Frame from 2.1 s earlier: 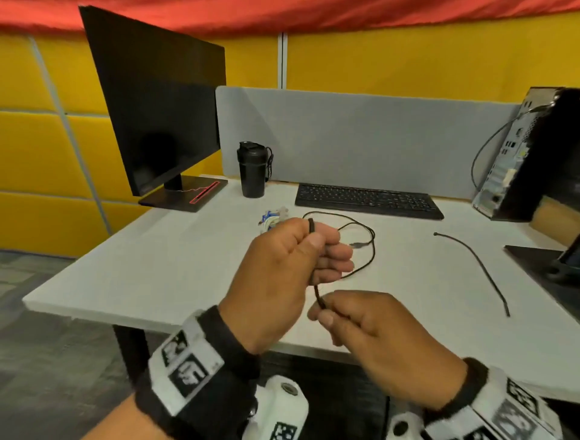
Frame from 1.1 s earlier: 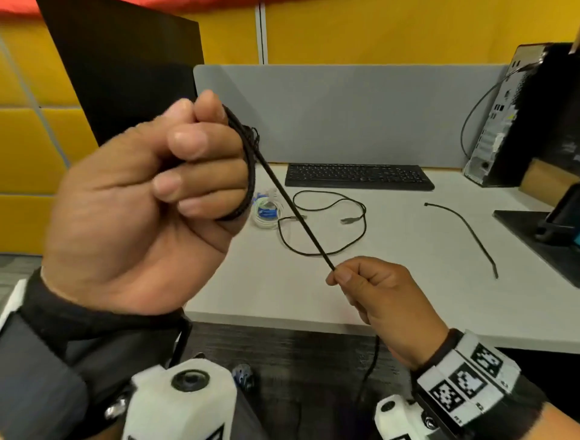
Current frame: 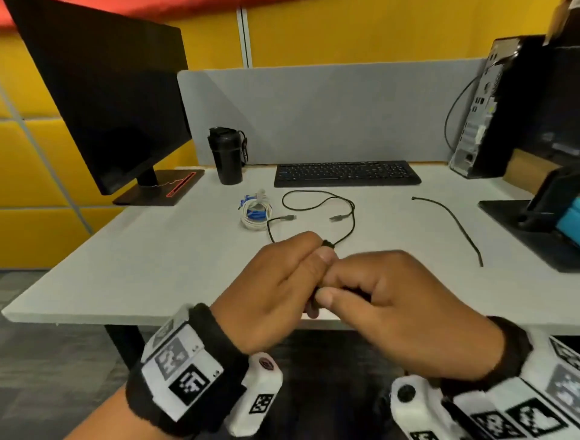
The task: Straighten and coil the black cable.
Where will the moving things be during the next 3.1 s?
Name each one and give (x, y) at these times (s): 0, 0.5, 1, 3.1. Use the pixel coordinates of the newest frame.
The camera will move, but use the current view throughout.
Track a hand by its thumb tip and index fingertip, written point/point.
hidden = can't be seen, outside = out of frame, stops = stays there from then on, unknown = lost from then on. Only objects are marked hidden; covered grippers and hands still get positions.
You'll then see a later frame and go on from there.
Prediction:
long black braided cable: (326, 245) (293, 197) (223, 170) (218, 155)
left hand: (324, 249)/(329, 283) (260, 170)/(275, 198) (216, 166)/(248, 155) (230, 164)/(254, 152)
right hand: (318, 297)/(326, 321) (336, 250)/(325, 265) (301, 347)/(299, 363) (300, 335)/(301, 353)

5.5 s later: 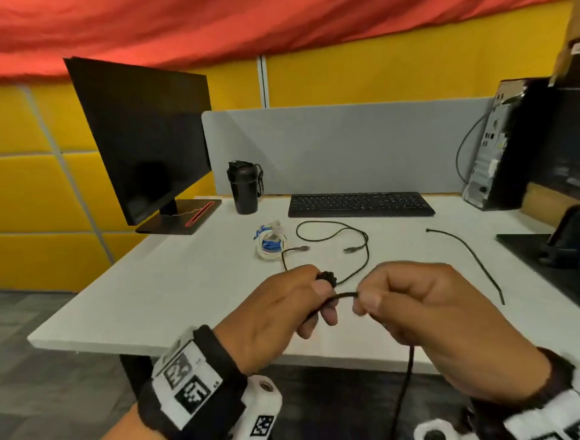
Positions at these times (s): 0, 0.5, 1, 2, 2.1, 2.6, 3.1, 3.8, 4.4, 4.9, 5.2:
long black braided cable: (328, 283) (277, 215) (331, 293) (346, 305) (348, 306) (356, 306) (353, 311) (331, 299) (329, 303) (326, 295) (277, 267)
right hand: (367, 303)/(358, 317) (361, 288)/(355, 303) (361, 295)/(334, 271) (353, 291)/(345, 287) (356, 289)/(345, 289) (361, 285)/(357, 299) (361, 289)/(353, 295) (347, 315)/(345, 323) (335, 312)/(333, 288) (375, 281)/(375, 270) (409, 285)/(400, 284)

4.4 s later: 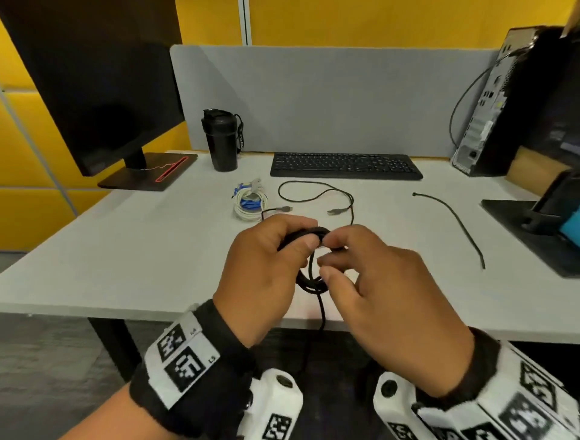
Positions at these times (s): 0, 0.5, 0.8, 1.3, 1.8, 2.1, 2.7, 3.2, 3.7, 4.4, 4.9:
long black braided cable: (310, 262) (307, 253) (252, 222) (247, 213) (242, 214) (292, 242) (322, 255) (324, 257) (341, 256) (328, 237) (285, 228)
left hand: (307, 237)/(320, 224) (297, 233)/(313, 220) (231, 197)/(248, 191) (229, 186)/(248, 180) (227, 189)/(245, 185) (277, 216)/(294, 214) (304, 230)/(322, 227) (306, 230)/(315, 229) (321, 240)/(326, 235) (315, 237)/(311, 220) (262, 206)/(270, 198)
right hand: (317, 272)/(315, 247) (364, 238)/(364, 226) (402, 243)/(389, 243) (367, 263)/(356, 266) (342, 280)/(328, 259) (338, 252)/(331, 253) (342, 247)/(336, 249) (335, 248)/(317, 245) (318, 266)/(332, 236) (316, 249)/(322, 271) (345, 233)/(342, 242)

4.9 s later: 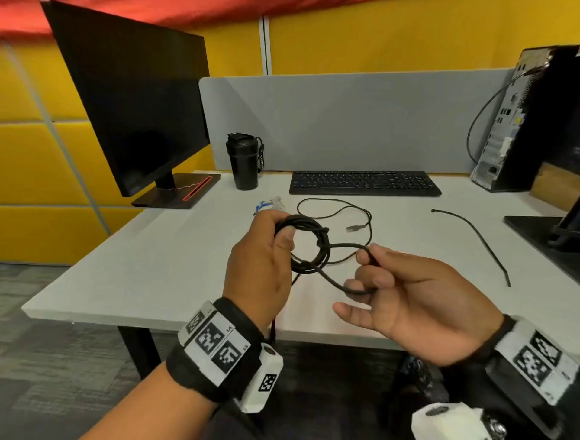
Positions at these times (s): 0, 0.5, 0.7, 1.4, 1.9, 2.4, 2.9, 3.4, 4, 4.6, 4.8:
long black braided cable: (308, 245) (256, 223) (297, 229) (332, 266) (348, 288) (362, 308) (374, 315) (325, 271) (341, 266) (366, 320) (359, 322)
left hand: (286, 225)/(293, 217) (238, 204)/(253, 200) (287, 211)/(302, 213) (322, 239)/(328, 245) (346, 257)/(347, 242) (366, 302)/(364, 280) (372, 307)/(393, 212) (326, 249)/(330, 248) (339, 253)/(347, 243) (369, 312)/(374, 282) (365, 300)/(363, 283)
right hand: (366, 250)/(363, 259) (333, 326)/(330, 354) (310, 337)/(313, 360) (357, 274)/(343, 265) (353, 273)/(348, 243) (383, 247)/(387, 239) (344, 292)/(345, 280) (352, 264)/(346, 255) (341, 284)/(347, 241) (361, 267)/(348, 256) (386, 245)/(377, 241)

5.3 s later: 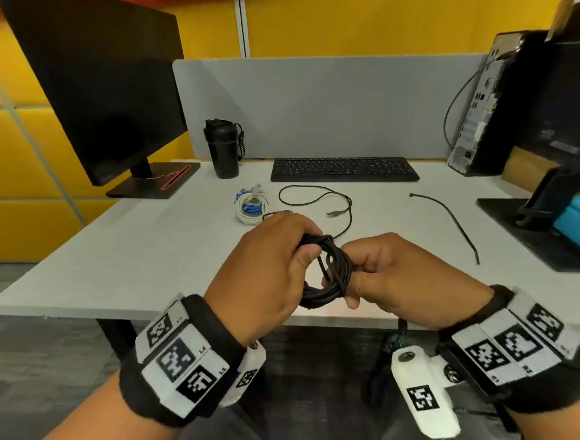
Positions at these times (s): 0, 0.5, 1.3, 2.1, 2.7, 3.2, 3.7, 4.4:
long black braided cable: (326, 271) (318, 264) (342, 303) (311, 266) (306, 253) (343, 306) (330, 278) (333, 273)
left hand: (315, 243)/(322, 233) (314, 245)/(311, 243) (352, 288)/(342, 272) (311, 240)/(310, 240) (310, 240)/(307, 231) (344, 283)/(330, 269) (325, 255)/(335, 244) (321, 256)/(319, 254)
right hand: (340, 283)/(341, 293) (314, 269)/(311, 244) (347, 238)/(338, 234) (352, 225)/(344, 224) (314, 268)/(318, 247) (346, 254)/(333, 252) (346, 270)/(329, 266) (328, 250)/(331, 242)

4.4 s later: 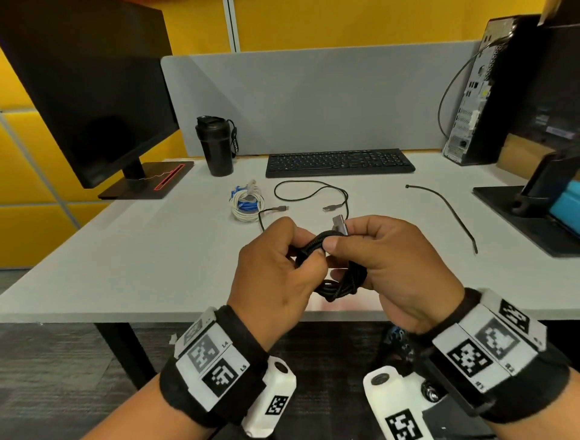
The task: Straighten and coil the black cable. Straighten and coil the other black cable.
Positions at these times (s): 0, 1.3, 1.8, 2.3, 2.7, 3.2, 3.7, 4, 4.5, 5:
long black braided cable: (333, 267) (317, 258) (293, 247) (242, 211) (249, 216) (251, 216) (249, 206) stops
thin black USB cable: (308, 201) (308, 201) (308, 201) (308, 201) (307, 206) (307, 175) (330, 139) (342, 130) (341, 193) (345, 244)
left hand: (320, 250)/(317, 248) (323, 246)/(316, 243) (276, 239)/(277, 233) (230, 202)/(227, 204) (240, 212)/(233, 205) (240, 217)/(235, 219) (288, 103)/(309, 128) (310, 142)/(316, 151) (314, 196)/(324, 198) (297, 227)/(313, 246)
right hand: (327, 244)/(330, 236) (327, 246)/(323, 229) (303, 237)/(297, 232) (301, 206)/(296, 203) (350, 204)/(332, 197) (349, 144)/(349, 144) (324, 129)/(322, 129) (351, 142)/(343, 137) (358, 196)/(352, 201) (376, 240)/(359, 233)

